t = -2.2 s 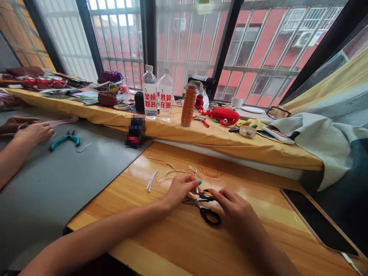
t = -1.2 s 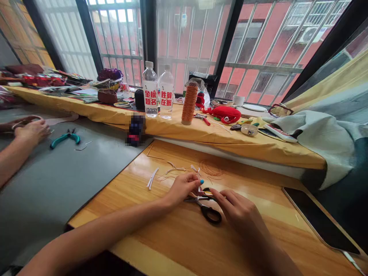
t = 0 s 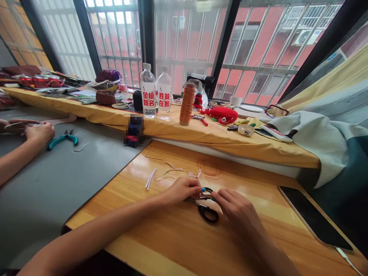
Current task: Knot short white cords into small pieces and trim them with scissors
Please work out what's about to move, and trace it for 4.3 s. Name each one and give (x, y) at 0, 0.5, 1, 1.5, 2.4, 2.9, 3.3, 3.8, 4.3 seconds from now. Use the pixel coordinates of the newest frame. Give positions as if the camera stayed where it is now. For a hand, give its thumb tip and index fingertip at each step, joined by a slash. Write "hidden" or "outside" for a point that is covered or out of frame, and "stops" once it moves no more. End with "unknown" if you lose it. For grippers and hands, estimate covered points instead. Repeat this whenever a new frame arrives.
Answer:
small knotted white cord piece: (201, 189) (199, 206) (204, 210) (207, 183) (203, 181) (201, 182) (198, 183) (194, 187) (194, 187)
yellow tweezers: (208, 194) (211, 201) (213, 203) (210, 195) (209, 197) (208, 195) (206, 194) (217, 202) (214, 198)
left hand: (204, 190)/(199, 196) (203, 200)/(207, 199) (202, 195)/(205, 198) (206, 192)/(205, 195) (207, 192)/(201, 192) (208, 190)/(200, 195) (200, 176)/(196, 178) (197, 176)/(197, 182) (198, 176)/(197, 182)
right hand: (219, 198)/(212, 200) (215, 200)/(212, 208) (211, 197)/(208, 210) (219, 198)/(212, 196) (211, 202)/(206, 198) (210, 200)/(205, 195) (212, 201)/(206, 193) (207, 203)/(201, 197) (203, 199)/(198, 194)

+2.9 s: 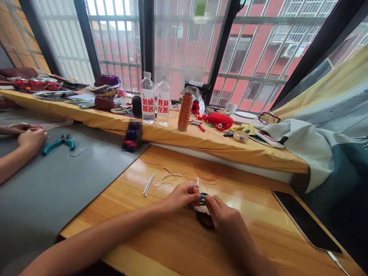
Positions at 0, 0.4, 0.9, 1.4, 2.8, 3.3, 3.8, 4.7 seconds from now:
small knotted white cord piece: (198, 188) (195, 188) (192, 193) (191, 192) (191, 192) (192, 192) (190, 190) (192, 192)
yellow tweezers: (204, 200) (203, 199) (213, 207) (211, 203) (210, 200) (214, 202) hidden hidden
left hand: (204, 195)/(197, 200) (197, 181)/(193, 183) (194, 181)/(194, 188) (195, 181)/(195, 187) (195, 182)/(196, 188) (196, 182)/(197, 187) (194, 181)/(197, 183) (196, 181)/(198, 183)
right hand: (207, 205)/(201, 200) (209, 206)/(203, 198) (204, 208)/(198, 203) (200, 204)/(195, 199) (197, 199)/(198, 198) (204, 204)/(195, 195) (199, 196)/(192, 193) (197, 194)/(195, 201)

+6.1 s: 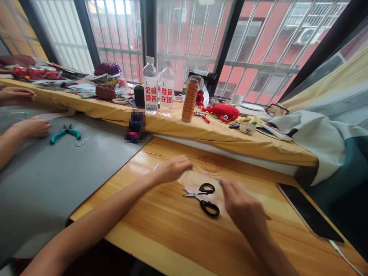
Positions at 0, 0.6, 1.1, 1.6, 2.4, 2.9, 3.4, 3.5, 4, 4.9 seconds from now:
small knotted white cord piece: hidden (210, 192) (212, 185) (203, 182) (202, 184) (202, 185) (202, 185) (202, 185) (202, 186) (203, 182)
yellow tweezers: (244, 199) (224, 188) (232, 205) (216, 190) (228, 193) (228, 194) (227, 196) (227, 196) (225, 197) (229, 196)
left hand: (191, 167)/(192, 170) (212, 191)/(209, 184) (209, 194)/(206, 200) (205, 180)/(207, 184) (203, 183)/(208, 187) (202, 184)/(207, 188) (203, 185)/(207, 188) (203, 185)/(207, 189) (202, 186)/(207, 191) (207, 185)/(209, 185)
right hand: (227, 186)/(222, 181) (215, 184)/(214, 193) (222, 182)/(217, 182) (218, 190)/(210, 185) (216, 194)/(204, 185) (216, 195)/(204, 186) (216, 196)/(204, 186) (217, 197)/(205, 187) (217, 197)/(205, 189) (216, 195)/(210, 190)

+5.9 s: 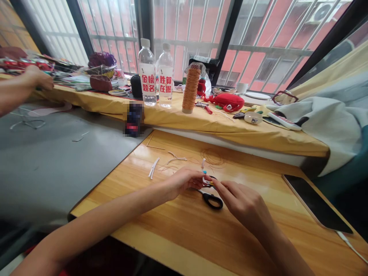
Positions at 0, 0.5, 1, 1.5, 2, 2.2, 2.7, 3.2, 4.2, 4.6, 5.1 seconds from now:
small knotted white cord piece: (205, 176) (205, 178) (206, 176) (212, 180) (214, 192) (214, 182) (213, 178) (208, 177) (200, 184) stops
yellow tweezers: (221, 188) (223, 189) (236, 193) (220, 189) (224, 198) (219, 196) (215, 182) (215, 183) (231, 194) (226, 194) (221, 190)
left hand: (208, 175)/(211, 180) (209, 177)/(212, 182) (211, 179)/(210, 184) (212, 184)/(214, 187) (212, 188)/(215, 191) (211, 183)/(212, 187) (210, 183)/(213, 182) (207, 180)/(206, 184) (208, 178)/(202, 179) stops
right hand: (222, 190)/(211, 181) (222, 191)/(210, 182) (219, 189)/(212, 185) (218, 186)/(213, 191) (216, 188)/(221, 201) (214, 184)/(214, 193) (217, 186)/(209, 186) (218, 188)/(212, 183) (212, 195)/(208, 196) (211, 190)/(207, 187) (212, 190)/(207, 186)

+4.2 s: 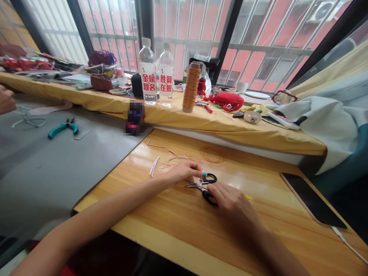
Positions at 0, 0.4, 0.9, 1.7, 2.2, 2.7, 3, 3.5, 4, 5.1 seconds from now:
small knotted white cord piece: (200, 182) (201, 182) (201, 182) (201, 183) (204, 185) (208, 182) (208, 177) (196, 155) (210, 181) (212, 180)
yellow tweezers: (230, 191) (225, 191) (221, 187) (215, 185) (210, 181) (213, 181) (214, 179) (244, 175) (224, 183) (225, 180)
left hand: (208, 175)/(202, 176) (207, 173)/(201, 175) (206, 175)/(201, 176) (205, 175)/(201, 176) (205, 176)/(202, 178) (209, 179)/(209, 182) (211, 176)/(206, 176) (201, 156)/(197, 159) (214, 176)/(210, 178) (212, 177)/(213, 185)
right hand: (211, 192)/(207, 193) (211, 187)/(206, 184) (212, 187)/(207, 183) (212, 189)/(205, 184) (212, 186)/(207, 193) (216, 186)/(208, 183) (214, 182)/(209, 187) (236, 168)/(234, 173) (213, 182)/(210, 185) (215, 179)/(213, 184)

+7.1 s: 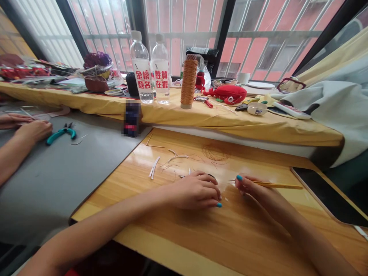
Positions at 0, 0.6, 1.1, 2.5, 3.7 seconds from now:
small knotted white cord piece: hidden (212, 199) (217, 196) (217, 189) (215, 180)
yellow tweezers: (266, 184) (257, 187) (252, 193) (251, 199) (260, 202)
black-handled scissors: (209, 179) (208, 189) (203, 192) (194, 188) (190, 203)
left hand: (219, 203)/(219, 200) (211, 198)/(218, 196) (212, 196)/(217, 195) (211, 199)/(213, 198) (213, 180)/(214, 189)
right hand: (237, 179)/(237, 189) (227, 181)/(229, 185) (222, 185)/(222, 184) (222, 188)/(219, 186) (229, 183)/(228, 183)

